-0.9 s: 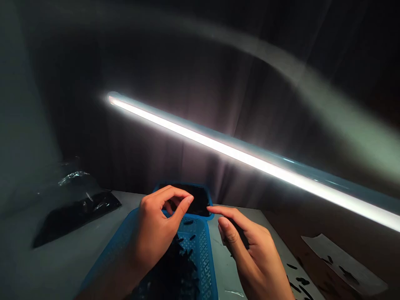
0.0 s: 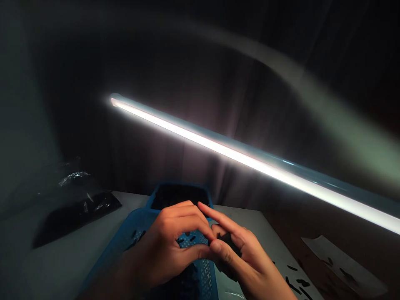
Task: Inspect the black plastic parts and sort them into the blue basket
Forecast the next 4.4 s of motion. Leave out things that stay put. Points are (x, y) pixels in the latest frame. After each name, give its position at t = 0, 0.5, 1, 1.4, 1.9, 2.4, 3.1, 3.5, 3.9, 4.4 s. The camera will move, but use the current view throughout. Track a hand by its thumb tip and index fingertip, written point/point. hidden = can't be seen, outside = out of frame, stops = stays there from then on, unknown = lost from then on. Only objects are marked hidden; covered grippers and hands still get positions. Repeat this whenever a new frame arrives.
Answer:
small black plastic part: hidden (210, 233) (212, 220) (213, 220) hidden hidden hidden hidden hidden hidden
handful of black plastic parts: (227, 240) (232, 239) (241, 239) (241, 240) (263, 223) (221, 248) (240, 238) stops
left hand: (220, 246)/(220, 247) (211, 230)/(212, 232) (205, 221)/(209, 221) (206, 220)/(208, 221) (206, 222)/(209, 213) (218, 242)/(221, 241) (205, 216)/(203, 210) (205, 218)/(210, 216) (207, 221)/(210, 218) (201, 210)/(203, 213)
right hand: (212, 236)/(203, 205) (212, 230)/(202, 205) (217, 221)/(213, 221) (215, 222)/(211, 221) (256, 191)/(248, 187) (217, 209)/(203, 205) (215, 218)/(212, 221) (217, 218)/(214, 221) (220, 213)/(214, 225) (217, 212)/(211, 217)

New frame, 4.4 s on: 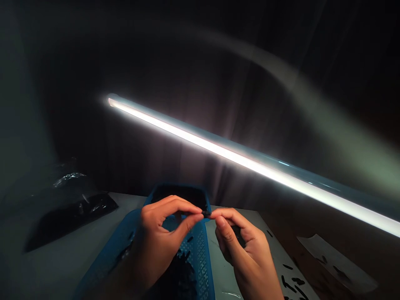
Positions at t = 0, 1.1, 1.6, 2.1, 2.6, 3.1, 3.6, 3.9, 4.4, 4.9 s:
small black plastic part: hidden (205, 218) (207, 215) (207, 216) (208, 215) (212, 213) (207, 221) (207, 221) (208, 220) hidden
handful of black plastic parts: (238, 235) (220, 240) (231, 234) (235, 234) (233, 237) (236, 235) (234, 240) (236, 242) (239, 240) (225, 241)
left hand: (198, 211)/(200, 214) (203, 221)/(204, 220) (206, 217)/(205, 214) (201, 215)/(206, 210) (201, 216)/(205, 216) (199, 213)/(200, 208) (204, 221)/(204, 219) (203, 222)/(204, 219) (204, 222)/(206, 219) (215, 242)/(217, 229)
right hand: (214, 212)/(208, 218) (207, 209)/(199, 221) (212, 215)/(205, 223) (213, 217)/(207, 219) (214, 220)/(212, 214) (218, 217)/(216, 215) (211, 225)/(208, 221) (214, 223)/(210, 223) (217, 222)/(211, 227) (216, 211)/(210, 214)

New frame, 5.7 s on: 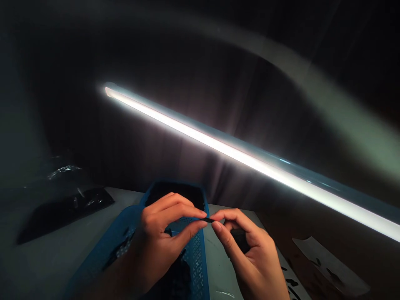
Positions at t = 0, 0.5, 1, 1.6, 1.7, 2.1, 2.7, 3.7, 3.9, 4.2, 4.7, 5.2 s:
handful of black plastic parts: (239, 239) (237, 241) (213, 258) (228, 241) (229, 241) (230, 243) (231, 244) (228, 246) (273, 225) (263, 227) (229, 250) (237, 246)
left hand: (203, 220)/(206, 218) (199, 217)/(205, 217) (214, 242)/(221, 250) (202, 212)/(201, 216) (202, 214)/(202, 215) (201, 213)/(199, 206) (203, 217)/(200, 204) (200, 215)/(202, 207) (201, 211)/(201, 204) (201, 211)/(201, 207) (205, 220)/(202, 219) (200, 214)/(202, 214)
right hand: (214, 220)/(210, 222) (213, 218)/(207, 228) (213, 219)/(194, 219) (206, 221)/(201, 229) (207, 221)/(201, 230) (209, 221)/(202, 232) (207, 221)/(202, 227) (202, 229)/(196, 232) (263, 197)/(260, 203) (260, 194)/(259, 198) (219, 214)/(211, 229) (212, 222)/(207, 234)

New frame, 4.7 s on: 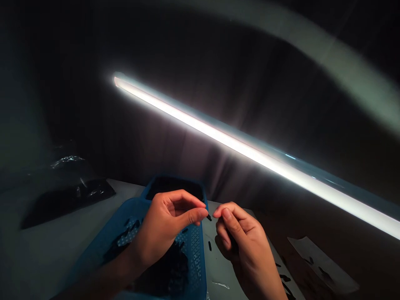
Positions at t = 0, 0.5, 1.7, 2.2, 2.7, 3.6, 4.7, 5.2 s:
handful of black plastic parts: (232, 240) (240, 236) (227, 244) (242, 235) (238, 238) (235, 236) (230, 242) (235, 229)
left hand: (208, 210)/(205, 209) (204, 205)/(206, 204) (213, 213)/(213, 219) (208, 210)/(208, 213) (209, 210)/(210, 223) (207, 213)/(207, 218) (191, 204)/(190, 214) (207, 209)/(209, 211)
right hand: (223, 205)/(214, 220) (216, 212)/(211, 223) (220, 207)/(206, 218) (221, 208)/(217, 214) (219, 215)/(218, 236) (213, 214)/(210, 222) (211, 206)/(210, 226) (215, 209)/(214, 209)

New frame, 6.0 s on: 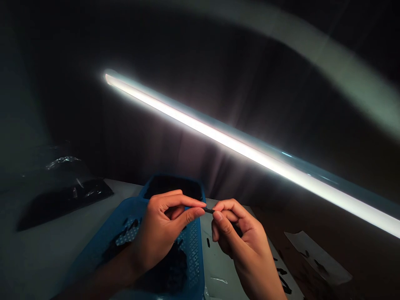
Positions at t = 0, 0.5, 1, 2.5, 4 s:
handful of black plastic parts: (236, 229) (235, 231) (218, 243) (226, 239) (250, 215)
left hand: (204, 208)/(206, 207) (203, 209)/(204, 213) (223, 262)/(222, 240) (205, 221)/(206, 221) (209, 226)/(213, 217)
right hand: (213, 207)/(212, 219) (213, 207)/(214, 228) (224, 200)/(204, 206) (218, 204)/(209, 217) (251, 182)/(233, 184)

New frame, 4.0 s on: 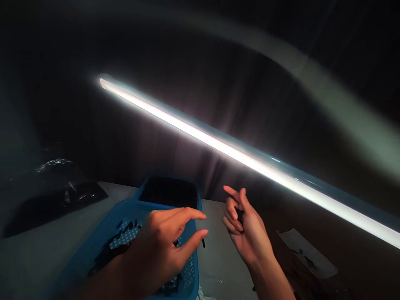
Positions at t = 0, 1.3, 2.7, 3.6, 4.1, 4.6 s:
small black plastic part: hidden hidden hidden (207, 229) (202, 219) (203, 224)
handful of black plastic parts: (240, 217) (222, 233) (232, 238) (223, 237) (234, 245) (235, 249)
left hand: (202, 228)/(206, 219) (194, 207)/(192, 210) (199, 219)/(197, 216) (204, 228)/(205, 227) (194, 218)/(197, 212) (193, 222)/(196, 221)
right hand: (241, 186)/(225, 187) (199, 213)/(197, 214) (210, 213)/(204, 235) (221, 201)/(206, 218) (204, 223)/(203, 223) (206, 226)/(205, 225)

